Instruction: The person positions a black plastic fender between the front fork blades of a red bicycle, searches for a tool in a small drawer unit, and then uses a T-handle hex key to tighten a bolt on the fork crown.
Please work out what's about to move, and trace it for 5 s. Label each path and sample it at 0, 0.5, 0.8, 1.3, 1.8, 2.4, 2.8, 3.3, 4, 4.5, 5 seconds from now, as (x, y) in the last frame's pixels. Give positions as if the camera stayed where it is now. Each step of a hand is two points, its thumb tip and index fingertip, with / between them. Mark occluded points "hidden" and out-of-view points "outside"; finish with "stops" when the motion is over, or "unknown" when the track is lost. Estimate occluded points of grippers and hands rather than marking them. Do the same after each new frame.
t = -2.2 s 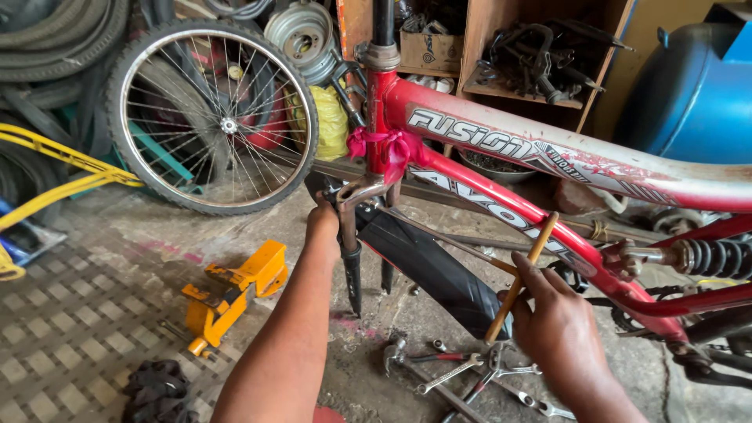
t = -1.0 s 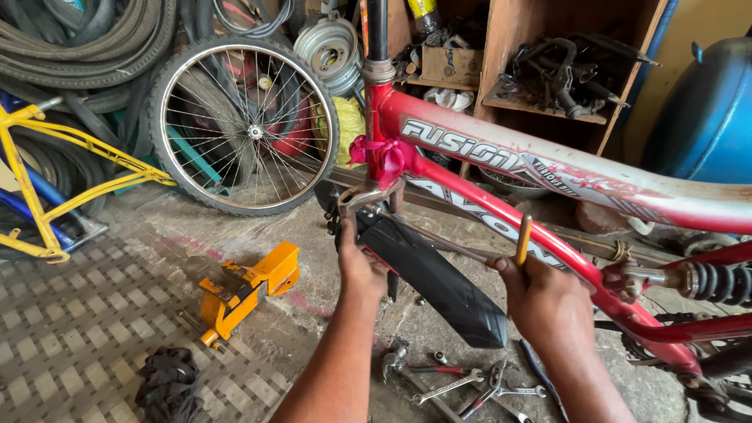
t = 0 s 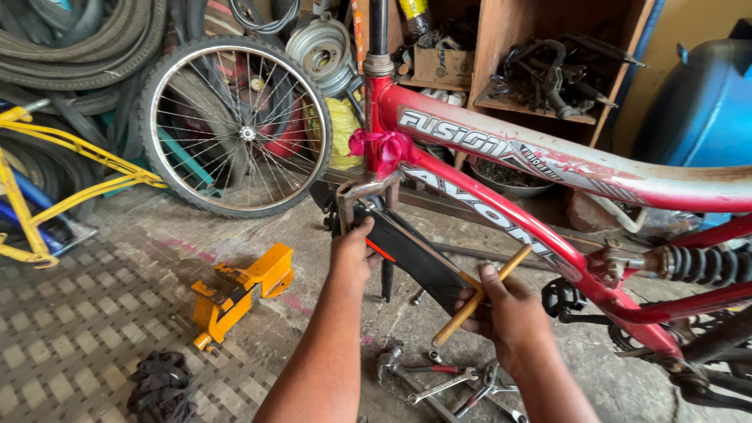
T-handle wrench with yellow handle: (463, 277) (460, 272) (463, 268) (444, 261) (430, 259) (444, 257) (431, 261) (441, 267) (436, 261) (437, 259) (424, 258)
left hand: (369, 220)/(370, 223) (361, 224)/(362, 240) (363, 206)/(309, 209) (358, 195)/(348, 196) (372, 212)/(345, 195) stops
right hand: (487, 266)/(467, 278) (484, 303)/(504, 251) (460, 301)/(480, 260) (462, 266)/(455, 259) (460, 294)/(445, 260) (462, 270)/(457, 263) (463, 294)/(436, 263) (448, 280)/(444, 264) (465, 299)/(439, 263) (450, 276)/(448, 258) (454, 294)/(436, 261)

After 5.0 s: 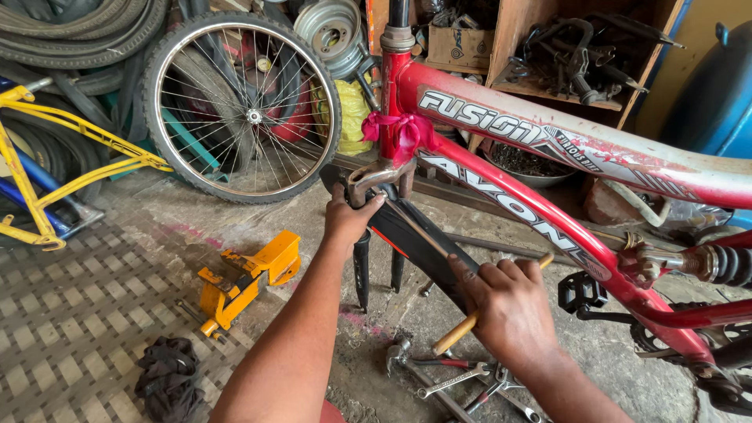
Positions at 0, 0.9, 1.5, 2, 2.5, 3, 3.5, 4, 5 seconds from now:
T-handle wrench with yellow handle: (455, 262) (454, 265) (515, 294) outside (539, 374) stops
black plastic fender: (418, 242) (416, 244) (427, 248) (423, 250) (407, 232) (390, 223) (427, 252) (426, 245) (427, 217)
red bicycle: (564, 176) (564, 176) (564, 176) (564, 176) (564, 176) (561, 179) (570, 178) (571, 174) (592, 162)
left hand: (382, 200)/(353, 183) (380, 201)/(355, 185) (382, 200)/(347, 182) (382, 200)/(351, 184) (349, 190)/(355, 183) (352, 191)/(357, 184) (352, 193)/(344, 185) (388, 188)/(364, 172) (406, 179)/(390, 165)
right hand: (472, 292)/(454, 257) (474, 298)/(451, 259) (523, 315)/(524, 287) (551, 422)/(542, 402) (417, 274)/(435, 228) (406, 252)/(400, 208) (447, 182)/(466, 136) (506, 146)/(532, 87) (619, 173)/(665, 112)

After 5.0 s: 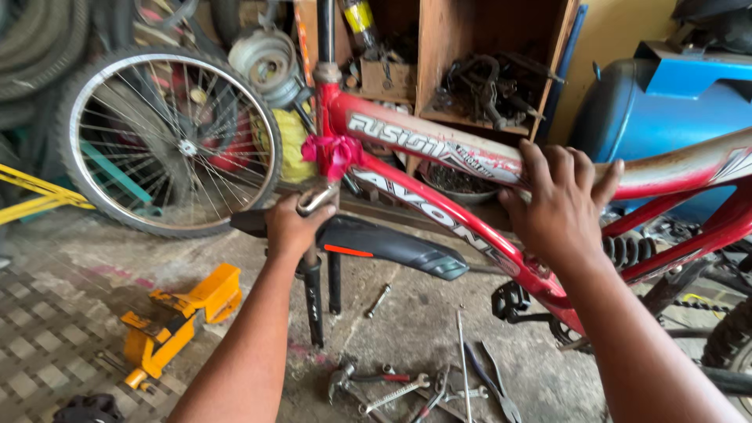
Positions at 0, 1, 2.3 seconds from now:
red bicycle: (482, 188) (497, 191) (498, 206)
left hand: (331, 209)/(316, 195) (426, 173)/(417, 163) (231, 224)/(230, 230)
right hand: (500, 197)/(526, 146) (455, 156)/(449, 142) (316, 175)/(339, 144)

